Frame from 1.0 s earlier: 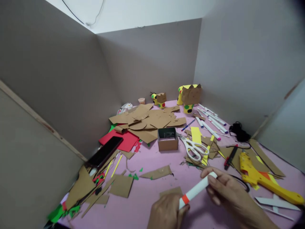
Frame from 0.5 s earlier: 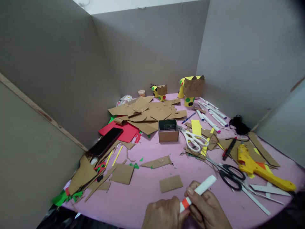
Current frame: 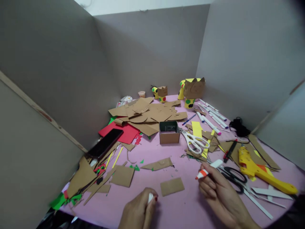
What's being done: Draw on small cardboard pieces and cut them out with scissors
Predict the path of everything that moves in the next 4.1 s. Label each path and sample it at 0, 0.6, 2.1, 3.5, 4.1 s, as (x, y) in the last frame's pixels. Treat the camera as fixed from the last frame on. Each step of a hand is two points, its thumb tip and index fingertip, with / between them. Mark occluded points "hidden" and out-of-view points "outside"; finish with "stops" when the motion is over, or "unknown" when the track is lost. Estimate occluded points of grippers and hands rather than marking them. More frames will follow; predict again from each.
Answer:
white marker with orange band: (210, 169) (173, 165) (193, 200) (189, 199) (189, 202)
left hand: (152, 199)/(156, 203) (153, 180)/(156, 175) (164, 195)/(167, 186) (165, 195)/(167, 187) (165, 194)/(167, 189)
right hand: (204, 164)/(209, 173) (160, 164)/(164, 168) (175, 190)/(176, 199) (174, 188)/(173, 197) (174, 192)/(175, 202)

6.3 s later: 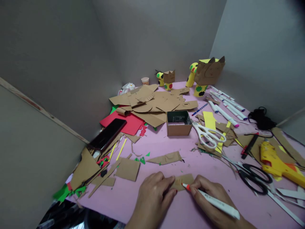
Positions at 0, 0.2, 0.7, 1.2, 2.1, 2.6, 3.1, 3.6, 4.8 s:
white marker with orange band: (211, 200) (216, 196) (216, 194) (215, 199) (222, 195) (204, 202) (204, 199) (210, 197) (206, 206)
right hand: (192, 187)/(194, 199) (195, 182)/(197, 193) (197, 180)/(201, 192) (195, 186)/(197, 198) (200, 182)/(206, 195) (185, 193)/(187, 197) (187, 188)/(187, 194) (193, 185)/(195, 192) (189, 195)/(190, 202)

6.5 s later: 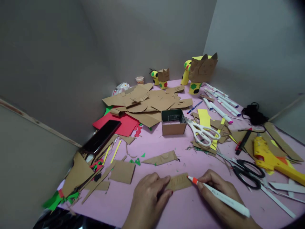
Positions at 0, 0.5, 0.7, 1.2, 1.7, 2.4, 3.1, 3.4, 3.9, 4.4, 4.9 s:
white marker with orange band: (219, 195) (213, 194) (216, 193) (216, 199) (220, 198) (218, 197) (196, 204) (194, 204) (196, 203) (202, 206) (197, 207)
right hand: (197, 182)/(201, 191) (193, 185)/(195, 191) (196, 181)/(198, 190) (196, 188)/(198, 197) (198, 184)/(200, 193) (197, 183)/(202, 193) (180, 192)/(178, 196) (178, 193)/(176, 198) (180, 190)/(179, 196) (183, 193)/(184, 201) (182, 194)/(180, 202)

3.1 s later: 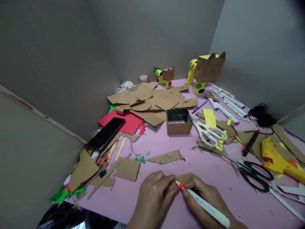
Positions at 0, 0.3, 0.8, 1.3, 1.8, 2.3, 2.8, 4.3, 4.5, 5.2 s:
white marker with orange band: (202, 203) (200, 203) (203, 202) (209, 205) (204, 206) (204, 206) (200, 205) (204, 206) (204, 207) (207, 205)
right hand: (186, 191)/(183, 194) (184, 192)/(182, 196) (186, 188)/(185, 194) (189, 192)/(190, 200) (188, 192)/(186, 201) (187, 194)/(185, 197) (187, 192)/(184, 196) (190, 193)/(188, 200) (191, 194)/(188, 200) (191, 192)/(190, 199)

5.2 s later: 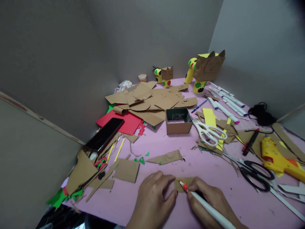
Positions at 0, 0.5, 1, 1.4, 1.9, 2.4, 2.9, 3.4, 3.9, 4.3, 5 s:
white marker with orange band: (207, 206) (232, 196) (215, 206) (213, 205) (217, 204) (215, 207) (218, 202) (221, 206) (220, 203) (226, 200) (215, 189)
left hand: (171, 191)/(175, 181) (172, 192)/(174, 180) (170, 192)/(174, 181) (170, 192)/(174, 180) (170, 193)/(173, 181) (170, 192)/(173, 181) (170, 192)/(174, 181) (170, 192)/(173, 181) (170, 192)/(174, 181) (170, 192)/(173, 181) (169, 194)/(173, 187)
right hand: (191, 193)/(191, 200) (210, 181)/(208, 179) (198, 193)/(196, 199) (197, 193)/(193, 198) (198, 191)/(197, 197) (198, 199)/(198, 205) (198, 189)/(198, 196) (200, 193)/(201, 202) (200, 193)/(202, 200) (202, 187)/(202, 193) (199, 181)/(195, 180)

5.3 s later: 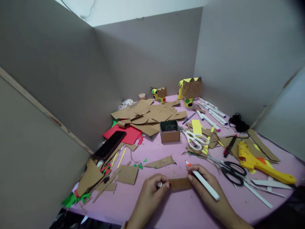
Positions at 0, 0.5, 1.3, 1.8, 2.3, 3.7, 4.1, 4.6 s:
white marker cap: (160, 184) (162, 181) (163, 183) (164, 184) (165, 185) (165, 186) (166, 186) (166, 188)
small cardboard rectangle: (180, 184) (181, 177) (179, 175) (179, 180) (181, 179) (181, 181) (182, 182) (183, 187)
left hand: (169, 184)/(170, 188) (171, 175)/(169, 184) (174, 178)/(173, 182) (173, 180)/(172, 183) (175, 185)/(170, 167) (174, 187)/(172, 171) (174, 189)/(175, 176) (176, 190)/(177, 178)
right hand: (189, 175)/(188, 173) (191, 171)/(191, 169) (191, 176)/(190, 173) (193, 179)/(190, 175) (194, 177)/(191, 175) (193, 178)/(190, 175) (196, 176)/(193, 170) (192, 181)/(189, 177)

